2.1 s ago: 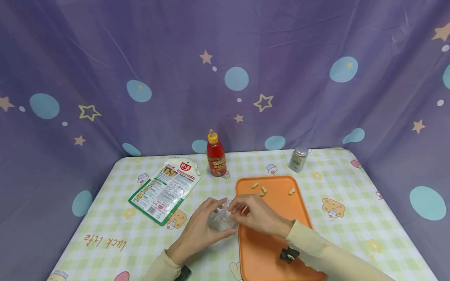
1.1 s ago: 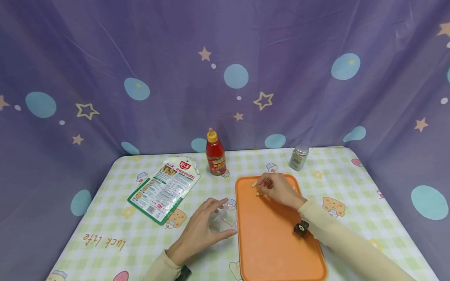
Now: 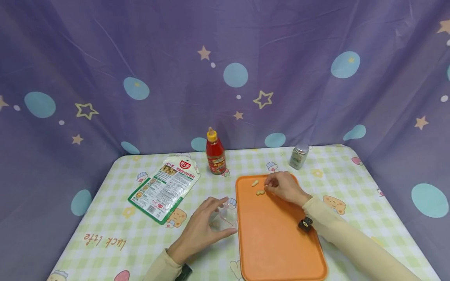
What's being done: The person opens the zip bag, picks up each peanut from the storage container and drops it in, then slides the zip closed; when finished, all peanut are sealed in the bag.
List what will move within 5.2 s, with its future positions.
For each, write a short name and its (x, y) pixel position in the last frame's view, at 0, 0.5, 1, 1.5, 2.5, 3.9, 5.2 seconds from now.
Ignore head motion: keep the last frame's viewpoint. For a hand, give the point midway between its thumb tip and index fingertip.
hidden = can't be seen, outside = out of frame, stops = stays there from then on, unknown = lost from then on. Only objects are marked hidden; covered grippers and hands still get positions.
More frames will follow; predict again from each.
peanut in shell: (266, 186) (266, 186) (260, 188) (239, 201) hidden hidden hidden
right hand: (261, 187) (260, 188) (252, 189) (233, 202) (223, 214) (239, 205) (253, 191)

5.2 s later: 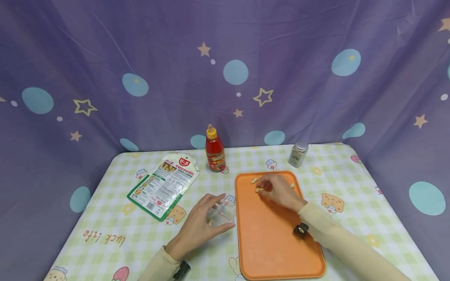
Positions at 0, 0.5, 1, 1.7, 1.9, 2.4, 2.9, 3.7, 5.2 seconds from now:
peanut in shell: (259, 190) (259, 190) (257, 190) (244, 199) (240, 203) (231, 209) (228, 212) hidden hidden
right hand: (252, 189) (252, 191) (252, 190) (239, 201) (234, 204) (225, 210) (223, 213) (223, 213) (248, 184)

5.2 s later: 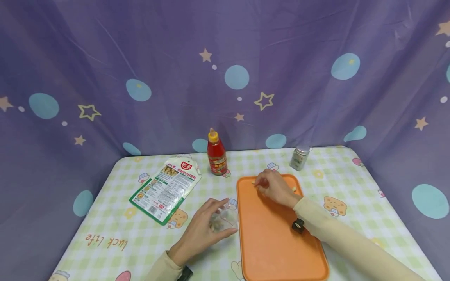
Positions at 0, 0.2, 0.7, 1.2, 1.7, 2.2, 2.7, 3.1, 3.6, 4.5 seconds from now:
peanut in shell: (255, 184) (255, 183) (255, 182) (252, 187) (250, 193) (243, 200) (235, 209) (231, 216) hidden hidden
right hand: (250, 187) (252, 186) (249, 184) (247, 188) (243, 195) (236, 201) (229, 211) (226, 217) (226, 217) (253, 206)

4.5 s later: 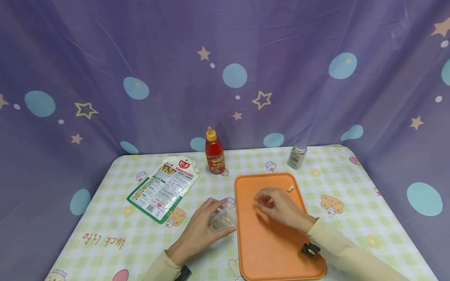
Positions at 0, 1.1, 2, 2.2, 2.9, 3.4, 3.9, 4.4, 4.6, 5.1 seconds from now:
peanut in shell: (290, 188) (290, 188) (288, 189) (287, 191) (279, 197) (259, 204) (236, 206) (229, 212) hidden hidden
right hand: (251, 204) (280, 188) (280, 189) (281, 190) (272, 198) (252, 205) (230, 207) (223, 212) (222, 213) (229, 204)

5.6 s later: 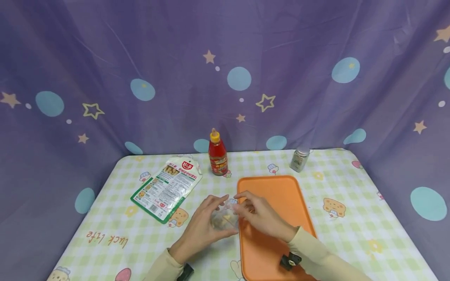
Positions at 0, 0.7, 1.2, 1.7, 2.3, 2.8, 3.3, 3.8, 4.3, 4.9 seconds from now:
clear plastic zip bag: (224, 218) (226, 219) (225, 219) (224, 221) (223, 230) (220, 233) (218, 232) (217, 232) stops
left hand: (229, 213) (231, 212) (222, 200) (220, 201) (210, 208) (206, 208) (205, 209) (203, 209) (201, 208) (199, 207)
right hand: (228, 202) (229, 212) (233, 209) (231, 202) (218, 204) (209, 207) (207, 210) (208, 209) (211, 207) (219, 206)

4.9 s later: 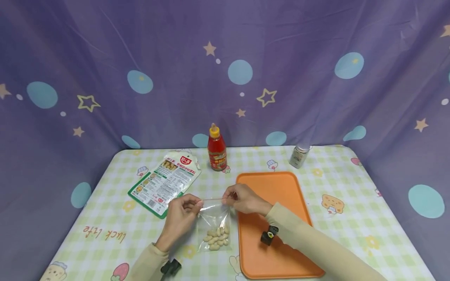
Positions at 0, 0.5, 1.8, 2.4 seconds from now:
right hand: (218, 202) (222, 202) (222, 193) (222, 190)

